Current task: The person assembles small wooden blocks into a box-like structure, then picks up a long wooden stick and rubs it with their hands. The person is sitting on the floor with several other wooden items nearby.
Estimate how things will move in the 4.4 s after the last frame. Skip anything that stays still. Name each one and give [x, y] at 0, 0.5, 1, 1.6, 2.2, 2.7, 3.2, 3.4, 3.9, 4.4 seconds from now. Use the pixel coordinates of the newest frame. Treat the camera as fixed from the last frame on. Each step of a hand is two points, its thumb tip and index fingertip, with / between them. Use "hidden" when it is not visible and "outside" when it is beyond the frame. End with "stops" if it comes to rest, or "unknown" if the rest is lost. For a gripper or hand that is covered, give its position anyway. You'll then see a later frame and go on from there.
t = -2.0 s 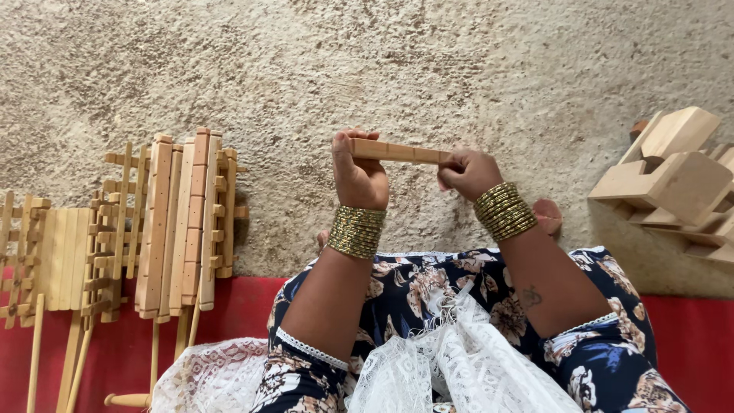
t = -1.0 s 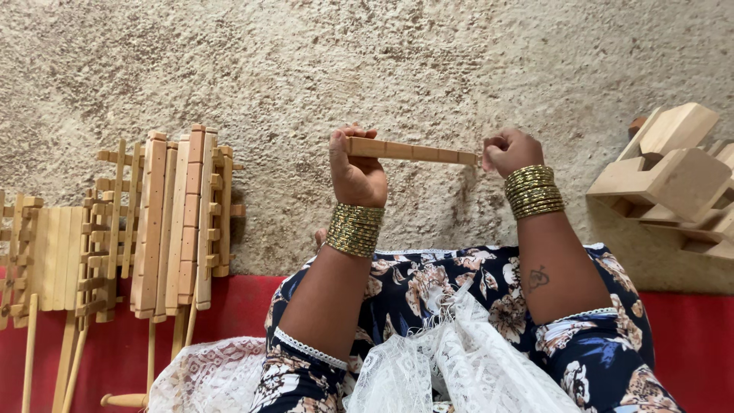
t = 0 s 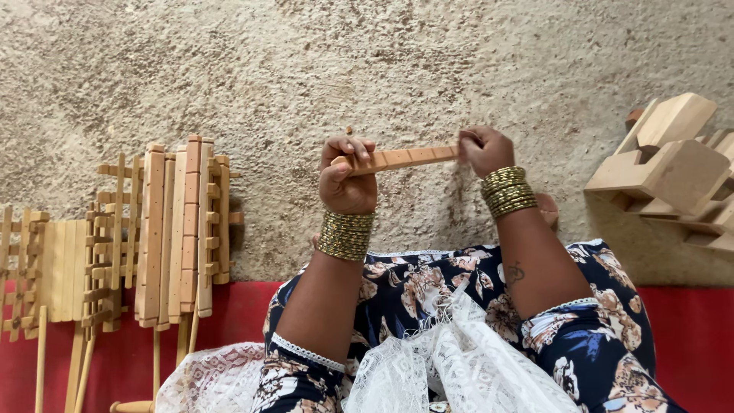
long notched wooden stick: [401, 158] [396, 159] [406, 161] [404, 161] [394, 157] [388, 157] [390, 160] [394, 155] [382, 152] [407, 148]
small piece of sandpaper: [464, 145] [460, 149] [479, 149] [477, 156] [446, 161] [424, 160] [410, 156] hidden hidden hidden
left hand: [344, 164]/[346, 149] [343, 164]/[341, 151] [335, 159]/[338, 150] [330, 152]/[336, 149] [331, 147]/[338, 146] [339, 147]/[346, 143] [356, 148]/[368, 140] [355, 143]/[367, 136] [365, 138]/[379, 125] [343, 131]/[348, 126]
right hand: [464, 139]/[460, 136] [452, 149]/[449, 150] [479, 145]/[475, 144] [477, 158]/[474, 154] [446, 164]/[443, 164] [424, 163]/[422, 168] [415, 155]/[411, 157] [416, 177]/[412, 172] [399, 159]/[393, 156] [382, 142]/[367, 131]

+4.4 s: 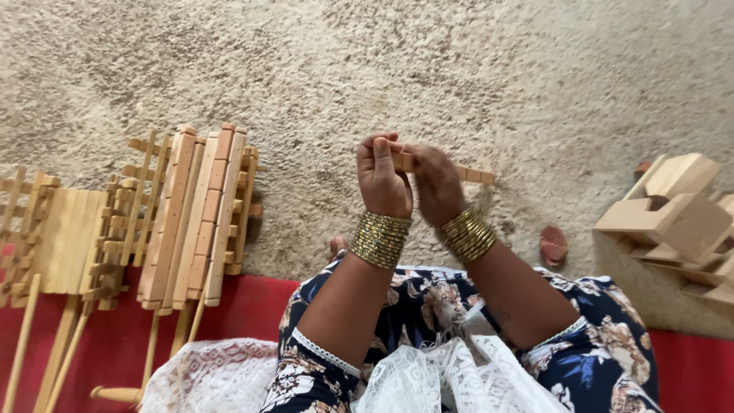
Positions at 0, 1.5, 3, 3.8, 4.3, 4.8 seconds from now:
long notched wooden stick: [438, 168] [449, 177] [428, 181] [466, 180] [435, 181] [442, 187]
left hand: [379, 142]/[385, 139] [406, 149]/[404, 136] [382, 171]/[380, 166] [410, 163]/[411, 174] [390, 144]/[400, 153] [399, 166]/[404, 183]
right hand: [418, 158]/[403, 146] [438, 164]/[419, 162] [457, 159]/[451, 167] [425, 171]/[415, 164] [469, 170]/[472, 161] [440, 190]/[440, 176]

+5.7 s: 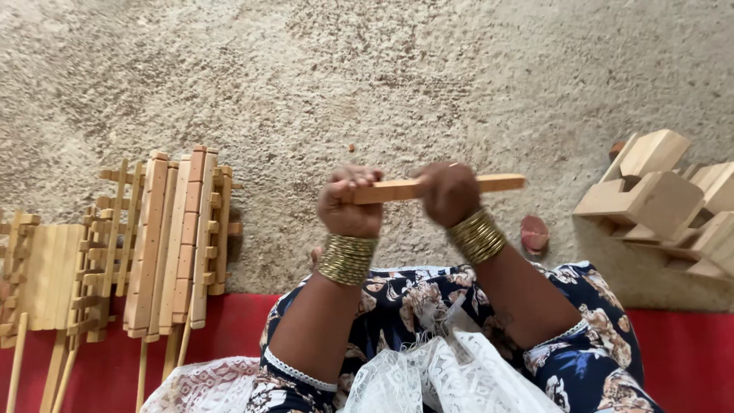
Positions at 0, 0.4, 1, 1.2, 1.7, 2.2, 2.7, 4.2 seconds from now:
long notched wooden stick: [422, 188] [402, 174] [384, 174] [382, 168] [399, 170] [390, 168] [398, 168] [394, 177]
small piece of sandpaper: hidden [476, 150] [441, 155] [419, 177] hidden hidden hidden hidden
left hand: [342, 176]/[345, 182] [312, 178]/[320, 183] [322, 166]/[323, 168] [318, 161]/[317, 158] [358, 165]/[367, 166] [340, 158]/[345, 155] [354, 161]/[358, 148] [344, 159]/[337, 153]
right hand: [421, 176]/[423, 187] [479, 143]/[491, 137] [441, 160]/[437, 150] [411, 171]/[413, 174] [424, 171]/[418, 155] [433, 174]/[430, 159] [387, 181]/[376, 164] [394, 177]/[378, 168]

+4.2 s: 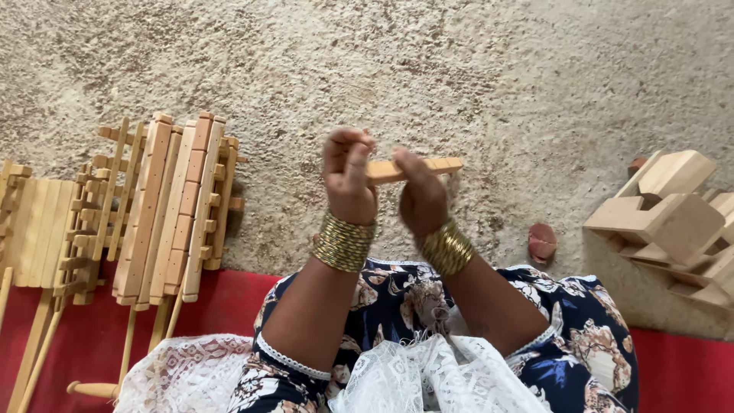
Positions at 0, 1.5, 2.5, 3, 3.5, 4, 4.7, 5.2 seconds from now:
long notched wooden stick: [411, 169] [399, 161] [405, 160] [407, 157] [400, 163] stops
small piece of sandpaper: hidden hidden hidden [444, 204] [444, 166] [445, 166] [439, 165] [439, 172]
left hand: [360, 144]/[353, 137] [330, 134]/[332, 134] [349, 131]/[348, 131] [351, 128]/[353, 130] [352, 138]/[351, 141] [344, 140]/[347, 147] [367, 145]/[370, 151] [378, 146]/[376, 138]
right hand: [410, 169]/[395, 157] [439, 165]/[429, 142] [401, 176]/[404, 159] [444, 196]/[437, 199] [440, 160]/[441, 158] [444, 161]/[446, 166] [434, 161]/[437, 165] [437, 163]/[439, 158]

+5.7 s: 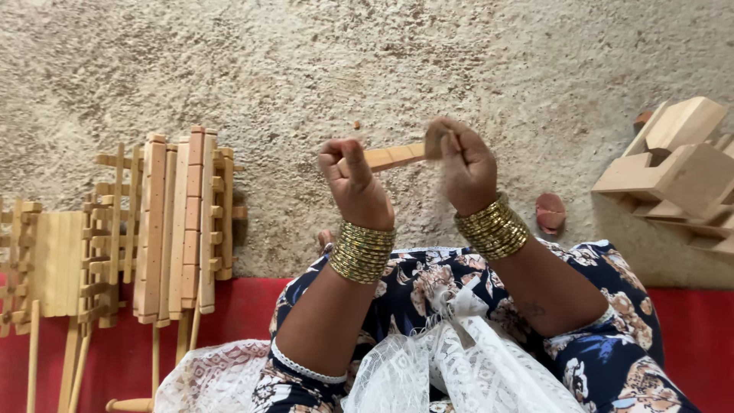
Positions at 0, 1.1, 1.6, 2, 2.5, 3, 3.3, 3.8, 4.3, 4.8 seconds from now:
long notched wooden stick: [392, 156] [414, 157] [414, 167] [425, 169] [431, 171] [427, 165] [417, 167] [426, 158] [412, 157] [384, 160]
small piece of sandpaper: [436, 141] [454, 145] [412, 169] [411, 170] [410, 173] [409, 175] [406, 174] [402, 173] hidden hidden
left hand: [346, 143]/[347, 144] [391, 172]/[388, 164] [396, 196]/[392, 174] [394, 166]/[401, 190] [407, 192]/[405, 175] [394, 183]/[386, 153] [384, 189]/[374, 150] [375, 161]/[371, 139] [396, 156]/[388, 145] [322, 147]/[321, 149]
right hand: [444, 135]/[431, 128] [452, 129]/[459, 118] [413, 146]/[396, 157] [450, 115]/[439, 124] [431, 131]/[421, 133] [437, 160]/[403, 158] [441, 129]/[411, 129] [430, 171]/[390, 120] [403, 172]/[384, 134] [425, 127]/[418, 144]

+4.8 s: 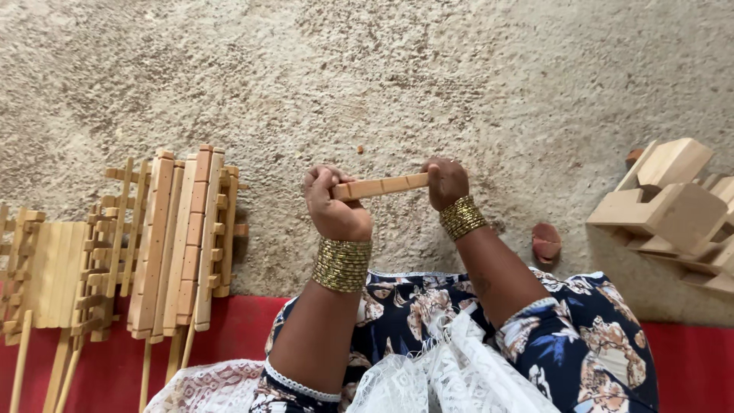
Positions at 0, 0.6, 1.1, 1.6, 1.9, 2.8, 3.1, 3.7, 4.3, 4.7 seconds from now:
long notched wooden stick: [385, 186] [400, 194] [372, 112] [387, 148] [428, 171] [423, 168] [439, 167] [445, 180] [443, 189] [497, 219]
left hand: [326, 171]/[325, 173] [299, 181]/[310, 193] [383, 159]/[410, 164] [385, 157]/[408, 169] [422, 183]/[445, 192] [418, 183]/[426, 198] [424, 177]/[429, 191] [452, 196]/[453, 199] [452, 229]/[449, 206] [482, 269]/[489, 238]
right hand: [427, 156]/[418, 171] [470, 171]/[464, 183] [419, 208]/[417, 203] [432, 201]/[414, 165] [444, 169]/[434, 144] [423, 188]/[434, 148] [444, 156]/[463, 125] [458, 148]/[457, 142] [446, 151]/[445, 140] [560, 134]/[574, 123]

